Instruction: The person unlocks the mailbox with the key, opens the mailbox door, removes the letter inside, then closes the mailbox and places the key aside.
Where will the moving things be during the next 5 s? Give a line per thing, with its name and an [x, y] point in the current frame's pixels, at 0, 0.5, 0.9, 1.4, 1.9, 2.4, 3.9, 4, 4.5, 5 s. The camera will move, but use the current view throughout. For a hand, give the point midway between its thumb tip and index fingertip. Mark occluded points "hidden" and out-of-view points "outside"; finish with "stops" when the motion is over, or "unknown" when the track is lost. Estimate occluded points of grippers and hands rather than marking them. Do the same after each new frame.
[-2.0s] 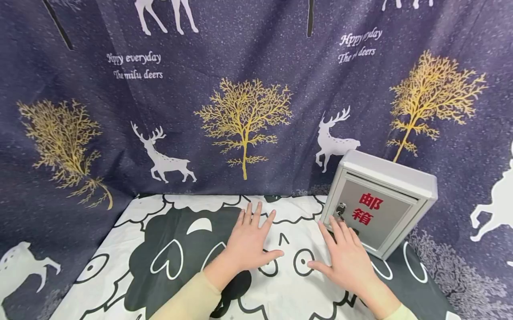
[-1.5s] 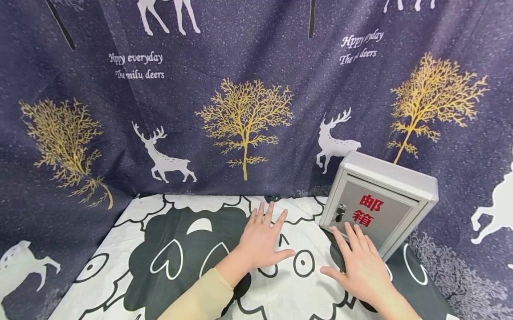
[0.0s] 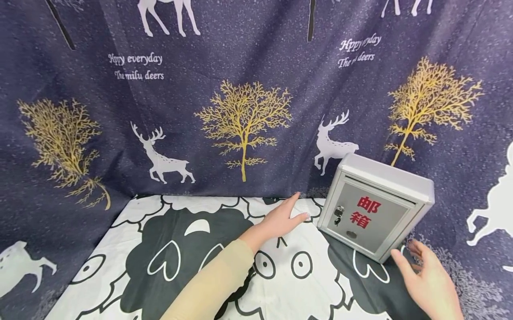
silver metal mailbox with red characters: [373, 208] [373, 208] [373, 208] [372, 208] [372, 209] [372, 209] [322, 203] [318, 202] [299, 200] [282, 198]
left hand: [303, 202] [313, 192] [318, 189] [327, 192] [329, 195] [328, 195] [283, 198] [278, 198] [260, 200] [244, 201]
right hand: [405, 244] [411, 235] [402, 231] [398, 233] [399, 234] [399, 233] [351, 219] [345, 218] [326, 213] [312, 210]

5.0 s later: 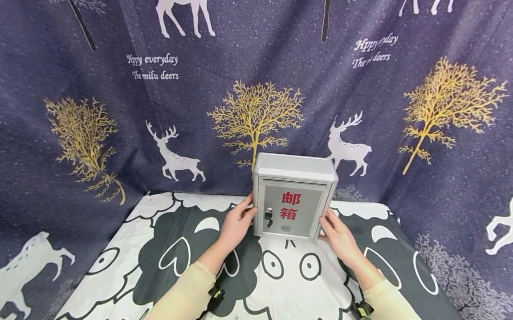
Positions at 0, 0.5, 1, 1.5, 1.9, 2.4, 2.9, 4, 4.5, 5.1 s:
silver metal mailbox with red characters: [293, 198] [282, 198] [278, 198] stops
bunch of black-headed keys: [269, 218] [269, 218] [269, 218] [269, 218] [269, 218] [269, 218] [269, 218] [269, 218] [256, 215] [257, 214]
left hand: [254, 201] [244, 202] [241, 202] stops
right hand: [322, 212] [311, 209] [308, 208] [307, 208] [307, 208] [307, 209] [296, 221] [253, 219] stops

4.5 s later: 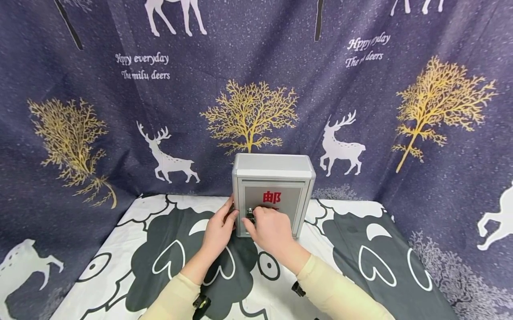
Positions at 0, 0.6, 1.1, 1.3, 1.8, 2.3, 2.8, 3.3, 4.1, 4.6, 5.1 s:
bunch of black-headed keys: [251, 218] [251, 217] [253, 218] [253, 218] [253, 218] [249, 221] [249, 222] [250, 227] [255, 238] [262, 247] [269, 254]
right hand: [249, 222] [249, 219] [249, 219] [248, 219] [246, 218] [246, 218] [246, 218] [246, 223] [252, 237] [259, 246] [266, 253]

